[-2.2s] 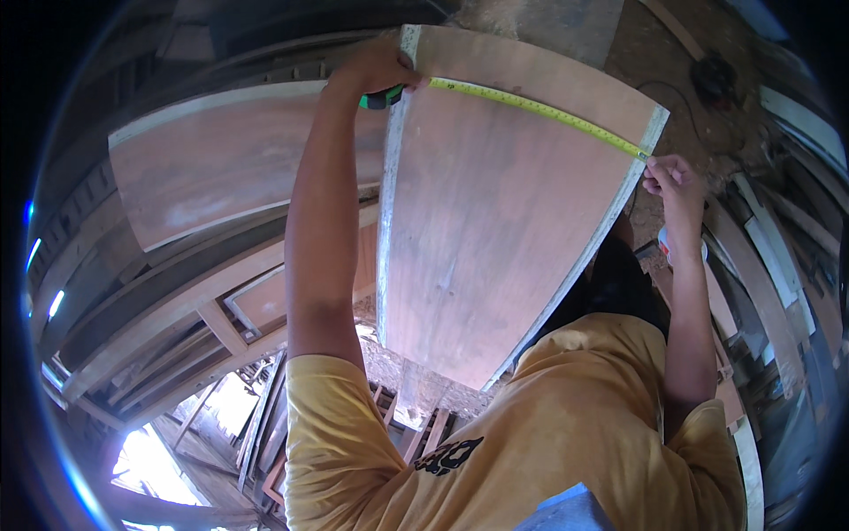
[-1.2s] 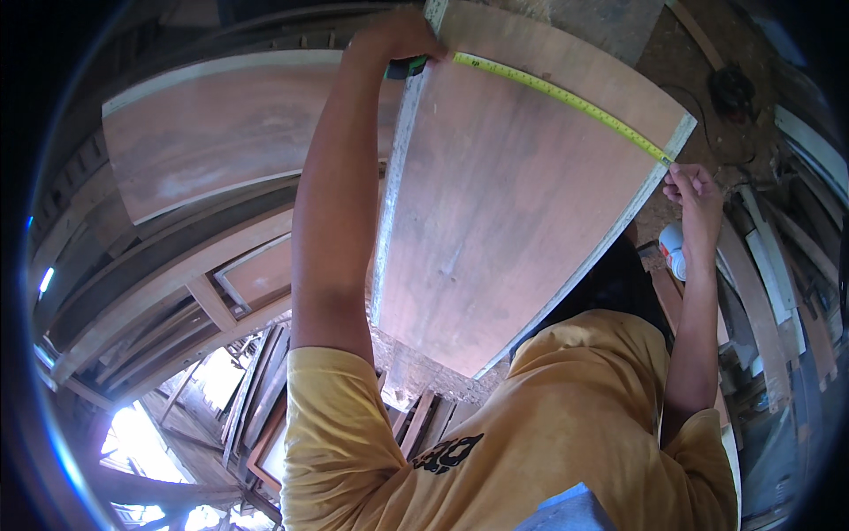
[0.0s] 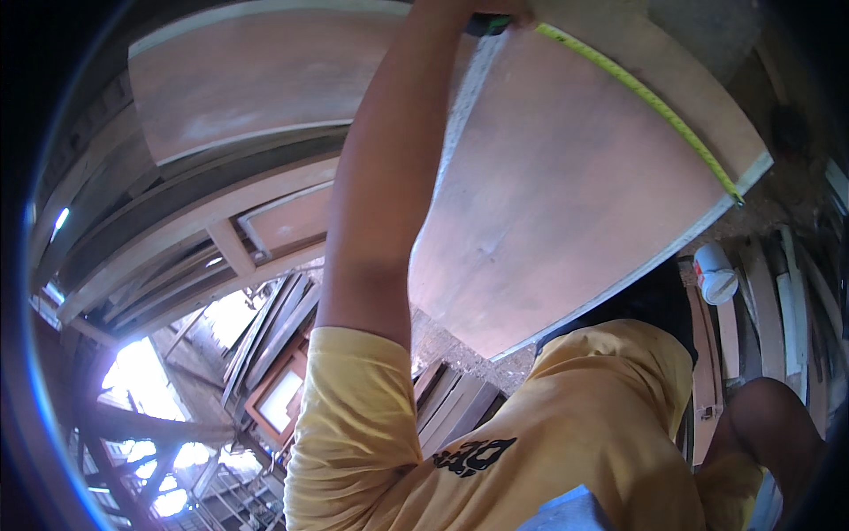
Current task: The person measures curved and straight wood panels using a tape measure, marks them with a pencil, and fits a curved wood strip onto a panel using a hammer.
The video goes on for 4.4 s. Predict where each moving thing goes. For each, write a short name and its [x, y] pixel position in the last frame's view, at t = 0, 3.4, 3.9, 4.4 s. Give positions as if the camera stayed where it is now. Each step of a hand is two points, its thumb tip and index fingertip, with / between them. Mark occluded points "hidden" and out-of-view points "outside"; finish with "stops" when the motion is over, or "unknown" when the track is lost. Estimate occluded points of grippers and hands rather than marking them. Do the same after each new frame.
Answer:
black pencil: hidden [659, 80] [658, 79] [705, 65]
right hand: [722, 406]/[722, 366] [612, 62]/[615, 55] [613, 60]/[615, 56] [672, 43]/[667, 30]

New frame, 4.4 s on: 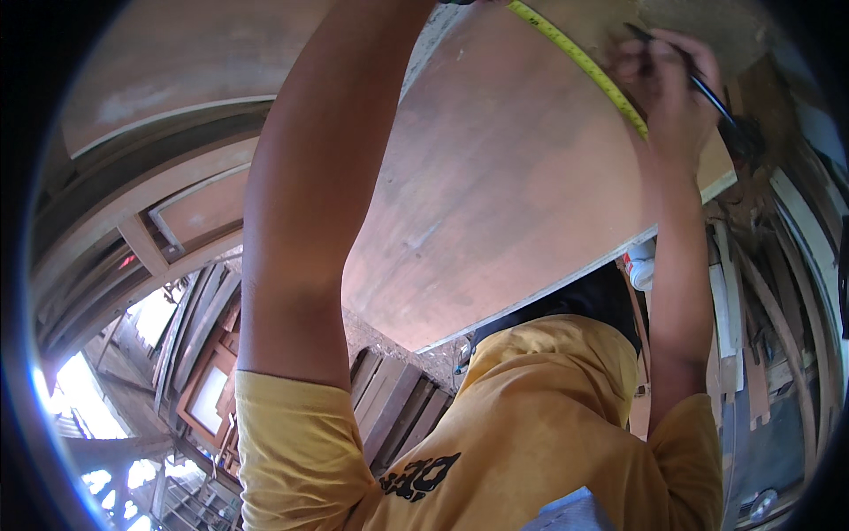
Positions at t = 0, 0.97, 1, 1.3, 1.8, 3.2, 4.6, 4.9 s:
green and black tape measure with yellow blade: [590, 68] [506, 231] [497, 247] [422, 312] [380, 295] [381, 282] [360, 273] [358, 279]
black pencil: [690, 76] [654, 314] [642, 319] [537, 337] [479, 350] [469, 350] [383, 304] [383, 304]
left hand: outside [409, 196]/[392, 186] [407, 216]/[394, 205] [356, 295]/[344, 287] [328, 274]/[320, 268] [333, 250]/[321, 239] [332, 264]/[323, 247] [330, 269]/[321, 252]
right hand: [659, 46]/[655, 32] [627, 291]/[624, 288] [613, 301]/[609, 299] [515, 336]/[514, 336] [453, 336]/[454, 334] [455, 332]/[458, 328] [364, 289]/[369, 290] [364, 289]/[369, 290]

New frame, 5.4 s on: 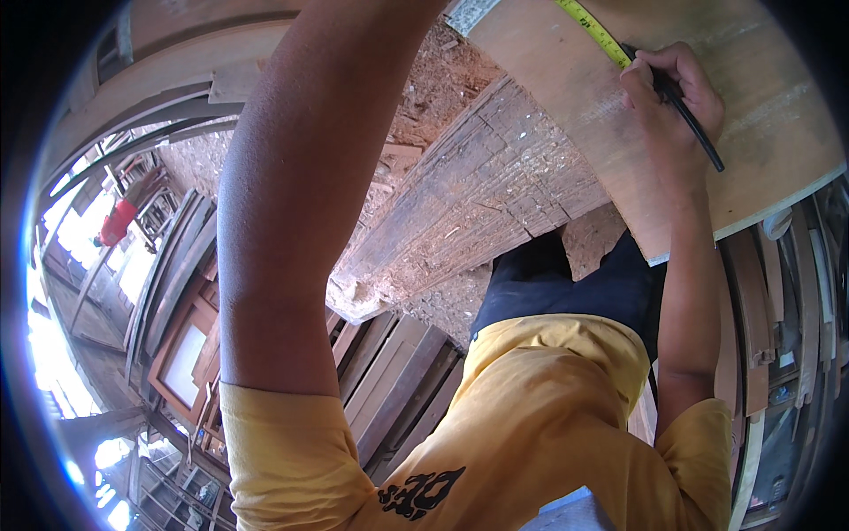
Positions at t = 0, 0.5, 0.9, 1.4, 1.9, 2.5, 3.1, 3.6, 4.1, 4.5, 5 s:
green and black tape measure with yellow blade: [606, 40] [608, 42] [608, 40] [603, 39] [624, 80] [624, 82] [629, 88] [632, 89] [626, 87] [622, 72] [626, 76]
black pencil: [679, 106] [680, 108] [676, 106] [679, 110] [732, 303] [704, 284] [705, 283] [709, 287] [718, 288] [722, 284] [724, 283]
right hand: [630, 64]/[639, 67] [630, 64]/[638, 65] [628, 61]/[636, 66] [634, 65]/[642, 66] [741, 251]/[739, 248] [706, 238]/[701, 230] [702, 242]/[703, 236] [703, 241]/[706, 234] [707, 242]/[709, 237] stops

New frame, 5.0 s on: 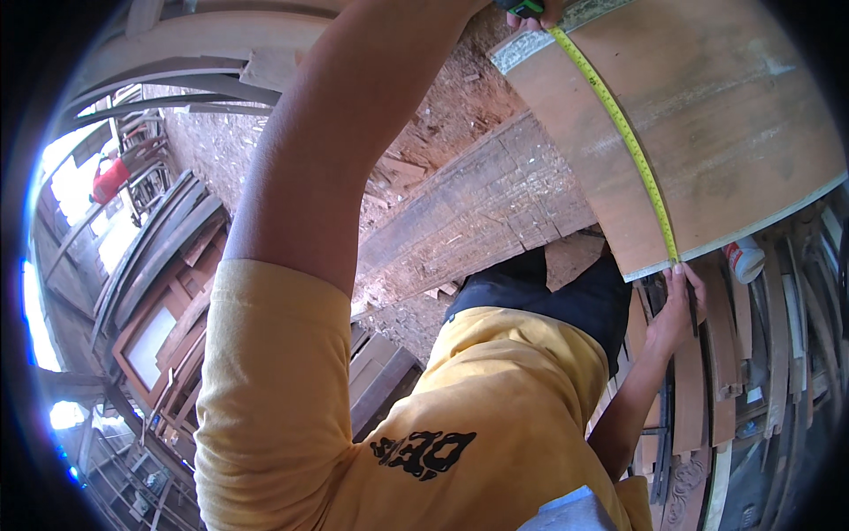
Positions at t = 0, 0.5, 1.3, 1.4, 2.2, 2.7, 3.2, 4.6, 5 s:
green and black tape measure with yellow blade: [621, 123] [622, 122] [622, 127] [625, 127] [629, 137] [631, 138] [632, 143] [641, 147] [641, 150]

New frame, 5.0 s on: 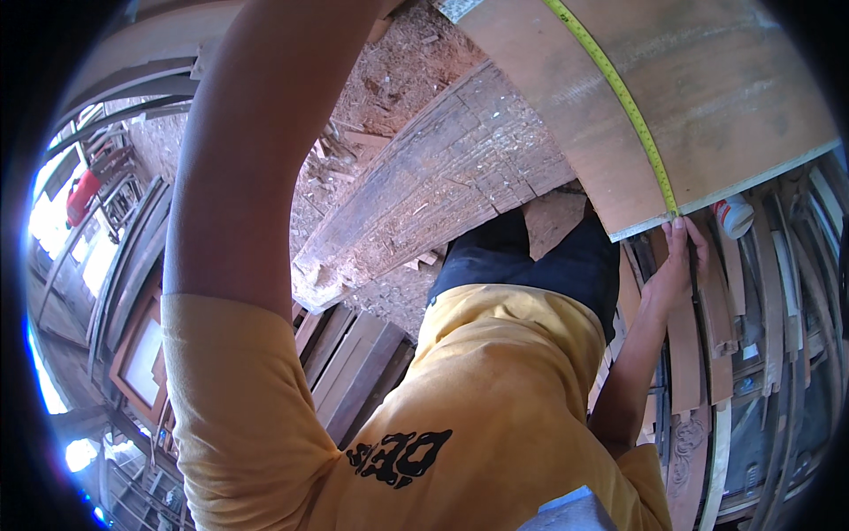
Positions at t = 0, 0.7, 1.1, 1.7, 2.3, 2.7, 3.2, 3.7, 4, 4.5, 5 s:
green and black tape measure with yellow blade: [622, 96] [623, 96] [621, 89] [607, 74] [617, 160] [563, 175] [425, 161] hidden hidden hidden hidden
black pencil: [692, 262] [693, 262] [694, 257] [689, 262] [733, 249] hidden hidden hidden hidden hidden hidden
left hand: outside outside outside outside [531, 123]/[528, 115] [586, 132]/[568, 138] [401, 127]/[390, 152] outside/[395, 17] outside unknown
right hand: [682, 221]/[683, 218] [681, 221]/[682, 219] [683, 222]/[684, 221] [675, 220]/[676, 216] [713, 226]/[715, 219] unknown

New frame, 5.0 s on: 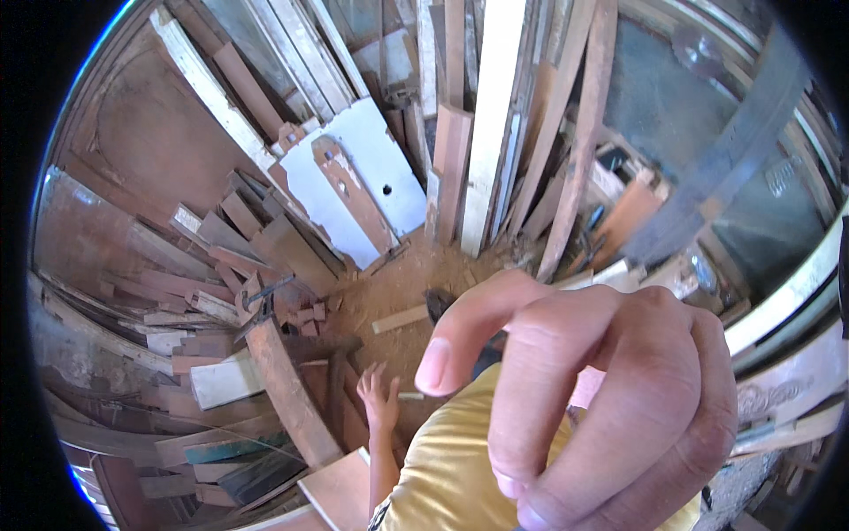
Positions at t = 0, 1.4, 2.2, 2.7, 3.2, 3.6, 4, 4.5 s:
long thin wood strip: [588, 130] [609, 99] [502, 128] [514, 104] [523, 108] [505, 120] [507, 128] [499, 130]
left hand: [398, 380]/[385, 362] [505, 148]/[497, 130] [491, 38]/[495, 35] [506, 33]/[505, 29] [511, 31]/[504, 30] [483, 35]/[475, 36] [478, 35]/[476, 37] [453, 54]/[453, 52]
right hand: [609, 484]/[568, 462] [603, 109]/[617, 110] [521, 23]/[522, 26] [530, 31]/[524, 30] [553, 167]/[558, 146] [530, 178]/[533, 163] [534, 166]/[533, 165] [522, 175]/[523, 172]

